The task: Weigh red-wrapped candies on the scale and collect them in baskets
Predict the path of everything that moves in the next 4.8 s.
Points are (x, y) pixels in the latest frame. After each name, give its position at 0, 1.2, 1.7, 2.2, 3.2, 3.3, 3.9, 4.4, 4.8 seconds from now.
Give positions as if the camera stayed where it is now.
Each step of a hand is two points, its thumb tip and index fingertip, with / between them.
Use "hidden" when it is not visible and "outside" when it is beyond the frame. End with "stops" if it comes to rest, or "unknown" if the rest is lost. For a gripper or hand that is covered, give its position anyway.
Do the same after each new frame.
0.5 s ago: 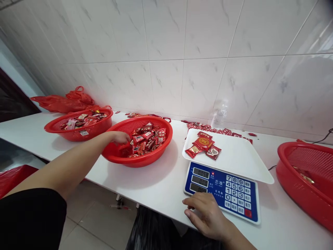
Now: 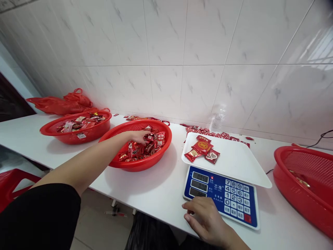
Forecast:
red square candy with round white label: hidden hidden hidden hidden (204, 189) (212, 190) (259, 174) (227, 154) (217, 154)
dark red candy with dotted white ends: hidden hidden hidden hidden (191, 193) (196, 195) (178, 156) stops
left hand: (147, 145)/(153, 134) (144, 151)/(143, 149) (141, 135)/(137, 136) (143, 150)/(137, 150) (201, 179)/(201, 184) (206, 181)/(205, 185) (183, 145)/(181, 147) stops
right hand: (187, 217)/(183, 211) (187, 215)/(183, 211) (187, 216)/(183, 211) (187, 216)/(183, 211) (204, 197)/(204, 176) (212, 195)/(208, 181) (254, 178)/(253, 171) (230, 161)/(230, 152) (218, 157)/(218, 148)

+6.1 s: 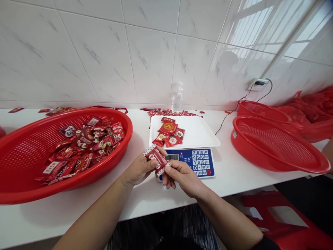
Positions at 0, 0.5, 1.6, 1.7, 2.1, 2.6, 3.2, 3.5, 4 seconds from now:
dark red candy with dotted white ends: (157, 160) (143, 147) (144, 146) (144, 146) (144, 146) (143, 146) (144, 146) (143, 145) (141, 147)
left hand: (156, 160)/(165, 154) (139, 144)/(150, 141) (142, 143)/(151, 140) (142, 143)/(151, 140) (143, 142)/(151, 141) (143, 142)/(150, 143) (144, 143)/(151, 138) (141, 144)/(150, 141) (133, 139)/(147, 146)
right hand: (166, 166)/(164, 176) (179, 150)/(174, 148) (208, 148)/(203, 145) (207, 149)/(203, 146) (204, 150)/(200, 147) stops

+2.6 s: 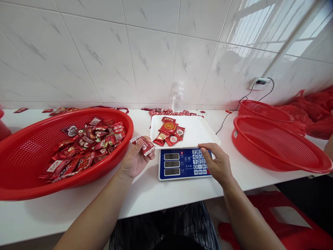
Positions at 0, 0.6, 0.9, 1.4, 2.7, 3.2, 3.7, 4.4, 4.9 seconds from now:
dark red candy with dotted white ends: (144, 145) (144, 144) (144, 144) (142, 146) (138, 146) (140, 147) (139, 145) (138, 146) (135, 147)
left hand: (143, 141)/(150, 143) (144, 142)/(151, 138) (142, 143)/(150, 140) (134, 138)/(147, 145) (133, 135)/(147, 142) (135, 136)/(145, 148) (133, 136)/(145, 144) (146, 142)/(147, 141) (144, 141)/(144, 141)
right hand: (203, 150)/(199, 147) (202, 151)/(198, 147) (203, 151)/(199, 147) (202, 151)/(198, 147) (201, 151)/(197, 148) (201, 152)/(197, 148) (200, 152)/(196, 148) (176, 141)/(173, 141) (169, 120)/(168, 117)

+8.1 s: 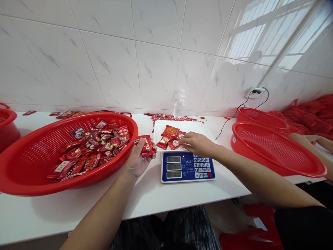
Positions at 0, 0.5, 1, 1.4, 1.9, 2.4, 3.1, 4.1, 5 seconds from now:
dark red candy with dotted white ends: (147, 153) (148, 153) (148, 153) (148, 153) (148, 153) (150, 156) (143, 180) (151, 192) (151, 189)
red candy with gold label: (146, 144) (146, 144) (147, 144) (147, 144) (147, 144) (147, 148) (109, 202) (115, 207) (118, 202)
left hand: (144, 139)/(152, 141) (144, 139)/(152, 141) (144, 139)/(152, 141) (144, 139)/(152, 141) (144, 140)/(153, 142) (149, 143)/(154, 144) (142, 200)/(152, 188) (149, 214)/(158, 206) (149, 208)/(159, 200)
right hand: (183, 147)/(179, 146) (182, 147)/(179, 146) (182, 147)/(179, 146) (183, 147)/(179, 146) (183, 146)/(179, 146) (178, 148)/(173, 147) (117, 143)/(113, 139) (111, 140)/(108, 136) (84, 149)/(79, 136)

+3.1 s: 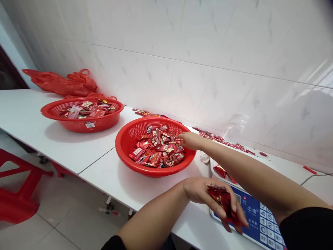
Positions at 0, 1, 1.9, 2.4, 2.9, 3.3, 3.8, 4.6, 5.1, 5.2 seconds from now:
small pile of red-wrapped candies: (221, 172) (221, 172) (221, 172) (221, 172) (221, 172) (221, 172) (221, 172) (221, 172) (236, 160) (229, 157)
dark red candy with dotted white ends: (220, 197) (226, 216) (225, 211) (226, 212) (224, 210) (223, 196) (223, 178) (218, 166) (216, 164) (215, 164)
red candy with gold label: (229, 210) (232, 226) (232, 221) (233, 221) (231, 218) (230, 205) (228, 181) (217, 158) stops
small red-wrapped candy: hidden hidden hidden hidden (170, 144) (226, 138) (246, 157) (246, 157) hidden hidden
left hand: (220, 219)/(233, 213) (224, 240)/(238, 238) (225, 233)/(237, 231) (225, 234)/(239, 232) (224, 230)/(235, 227) (229, 217)/(235, 211) (227, 188)/(231, 184) (219, 155)/(223, 160) stops
right hand: (179, 144)/(175, 139) (174, 139)/(170, 135) (160, 139)/(157, 128) (173, 149)/(169, 147) (175, 148)/(171, 148) (226, 143)/(220, 140) (314, 177)/(301, 166) (321, 206)/(302, 192) (240, 177)/(236, 153) (226, 167)/(223, 147)

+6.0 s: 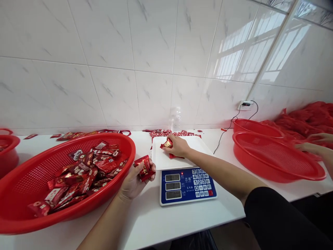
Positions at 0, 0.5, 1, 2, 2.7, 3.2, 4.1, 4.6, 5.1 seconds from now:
small pile of red-wrapped candies: (169, 147) (227, 127) hidden hidden hidden hidden hidden hidden hidden
dark red candy with dotted white ends: (145, 174) (146, 172) (148, 171) (167, 149) (176, 147) stops
red candy with gold label: (143, 166) (145, 164) (147, 164) (172, 153) (171, 156) (169, 159) stops
handful of dark red candies: hidden hidden hidden hidden hidden hidden hidden (95, 157) (157, 135)
left hand: (144, 164)/(150, 164) (147, 163)/(152, 163) (148, 162)/(153, 161) (174, 157)/(168, 144) (173, 158)/(172, 155) (106, 178)/(108, 172) (92, 179)/(93, 162) (102, 160)/(95, 160) (169, 133)/(162, 133)
right hand: (163, 148)/(167, 140) (221, 124)/(228, 121) (242, 134)/(247, 133) (196, 153)/(192, 150) (198, 156)/(194, 154) (196, 159)/(193, 157) (195, 159)/(192, 157) (194, 159)/(191, 156) (195, 156)/(191, 153)

